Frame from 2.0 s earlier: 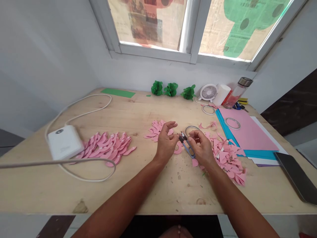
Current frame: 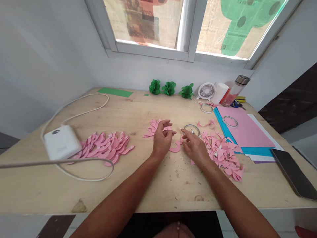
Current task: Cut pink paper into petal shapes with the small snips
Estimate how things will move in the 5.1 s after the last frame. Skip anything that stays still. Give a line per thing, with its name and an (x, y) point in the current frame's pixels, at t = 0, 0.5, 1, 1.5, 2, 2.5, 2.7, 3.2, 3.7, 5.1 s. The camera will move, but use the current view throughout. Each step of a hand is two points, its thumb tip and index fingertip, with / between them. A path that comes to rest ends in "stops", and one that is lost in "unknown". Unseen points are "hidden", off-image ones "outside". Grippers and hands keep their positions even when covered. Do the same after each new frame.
curved pink paper cutout: (177, 147) (177, 147) (177, 148) (176, 148) (175, 149) (176, 149) (179, 147) (183, 141) stops
left hand: (171, 132)/(171, 122) (173, 138)/(174, 125) (173, 139)/(173, 126) (173, 139)/(173, 126) (173, 140)/(173, 126) (174, 140)/(174, 127) (174, 136)/(173, 124) (180, 138)/(176, 123) (179, 137)/(176, 123) (181, 138)/(177, 125)
right hand: (185, 144)/(181, 130) (185, 143)/(182, 131) (184, 144)/(181, 130) (183, 144)/(182, 128) (180, 144)/(181, 128) (182, 145)/(182, 129) (185, 143)/(186, 125) (189, 136)/(196, 121) stops

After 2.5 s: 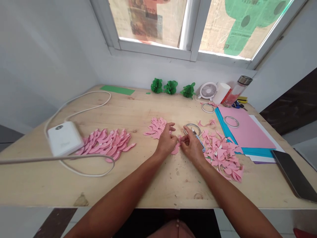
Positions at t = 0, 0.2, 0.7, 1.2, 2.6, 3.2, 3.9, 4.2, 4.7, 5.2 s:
curved pink paper cutout: (177, 147) (180, 146) (184, 140) (183, 139) (184, 137) (180, 133) (181, 134) stops
left hand: (175, 139)/(175, 125) (175, 135)/(174, 122) (181, 137)/(178, 122) (180, 136)/(177, 122) (182, 137)/(178, 123) (178, 133)/(173, 120) (178, 134)/(175, 121) stops
right hand: (183, 143)/(182, 128) (186, 141)/(187, 124) (190, 135)/(197, 121) (190, 135)/(196, 121) (189, 135)/(196, 120) (188, 135)/(187, 132) (184, 138)/(183, 137) stops

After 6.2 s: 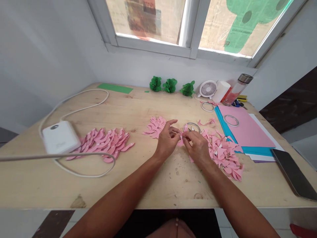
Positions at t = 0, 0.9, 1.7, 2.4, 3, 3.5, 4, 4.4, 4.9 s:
curved pink paper cutout: (182, 136) (182, 134) (185, 134) (186, 132) (183, 139) (183, 140) (177, 132) (179, 130) (188, 126)
left hand: (180, 136)/(177, 122) (180, 134)/(175, 120) (179, 131)/(174, 118) (185, 134)/(178, 116) (185, 138)/(180, 118) (185, 138)/(181, 119) (177, 131)/(171, 119) (177, 130)/(172, 120) (184, 133)/(180, 130)
right hand: (185, 137)/(181, 139) (185, 136)/(185, 138) (186, 138)/(186, 142) (187, 138)/(186, 141) (191, 134)/(189, 132) (190, 135)/(189, 136) (188, 135)/(189, 136) (180, 142)/(180, 143) (188, 135)/(188, 136)

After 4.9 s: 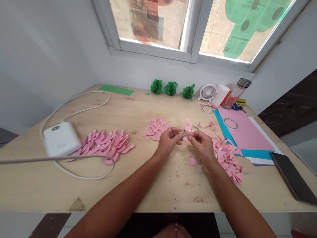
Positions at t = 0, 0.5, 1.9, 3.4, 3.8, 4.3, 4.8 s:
left hand: (184, 135)/(181, 132) (186, 139)/(185, 140) (188, 137)/(188, 137) (189, 138)/(188, 137) (188, 139)/(189, 137) (187, 137)/(187, 137) (185, 136)/(185, 136)

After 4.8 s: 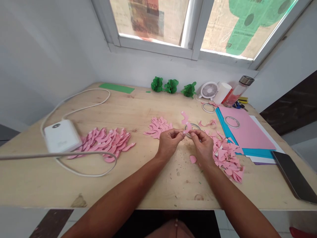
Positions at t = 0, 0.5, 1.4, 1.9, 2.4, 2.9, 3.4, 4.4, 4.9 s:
curved pink paper cutout: (187, 125) (191, 126) (185, 130) (180, 132) (177, 130) (181, 133) (180, 138) (185, 145) (183, 143)
left hand: (185, 134)/(186, 134) (188, 137)/(188, 139) (186, 133)/(180, 123) (182, 136)/(178, 123) (178, 134)/(179, 123) (185, 137)/(184, 125) (185, 134)/(179, 122) (192, 142)/(193, 133) (190, 138)/(187, 134)
right hand: (193, 134)/(190, 132) (188, 135)/(188, 135) (186, 138)/(187, 141) (183, 140)/(184, 143) (178, 144)/(180, 143) (187, 139)/(185, 141) (185, 140)/(184, 143) (193, 133)/(193, 134) (191, 134)/(190, 135)

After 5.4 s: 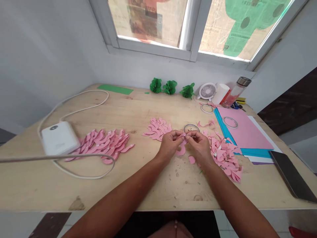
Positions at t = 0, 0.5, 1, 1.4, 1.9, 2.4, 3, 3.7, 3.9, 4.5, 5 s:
curved pink paper cutout: (182, 146) (183, 146) (182, 146) (181, 144) (182, 144) (183, 143) (182, 146) (189, 137) (188, 136) stops
left hand: (188, 137)/(186, 138) (189, 138)/(187, 138) (187, 136)/(186, 138) (183, 136)/(183, 138) (187, 137)/(188, 137) (187, 137)/(186, 137) (187, 138)/(185, 140) (188, 144)/(189, 134) (188, 143)/(189, 133) (190, 146)/(190, 131) (189, 140)/(189, 131)
right hand: (187, 137)/(186, 137) (187, 137)/(186, 138) (187, 137)/(186, 137) (189, 136)/(186, 137) (187, 136)/(187, 137) (188, 135)/(188, 136) (186, 137)/(187, 139) (195, 131)/(196, 134) (195, 131)/(193, 134) (190, 134)/(191, 140) (189, 134)/(192, 141)

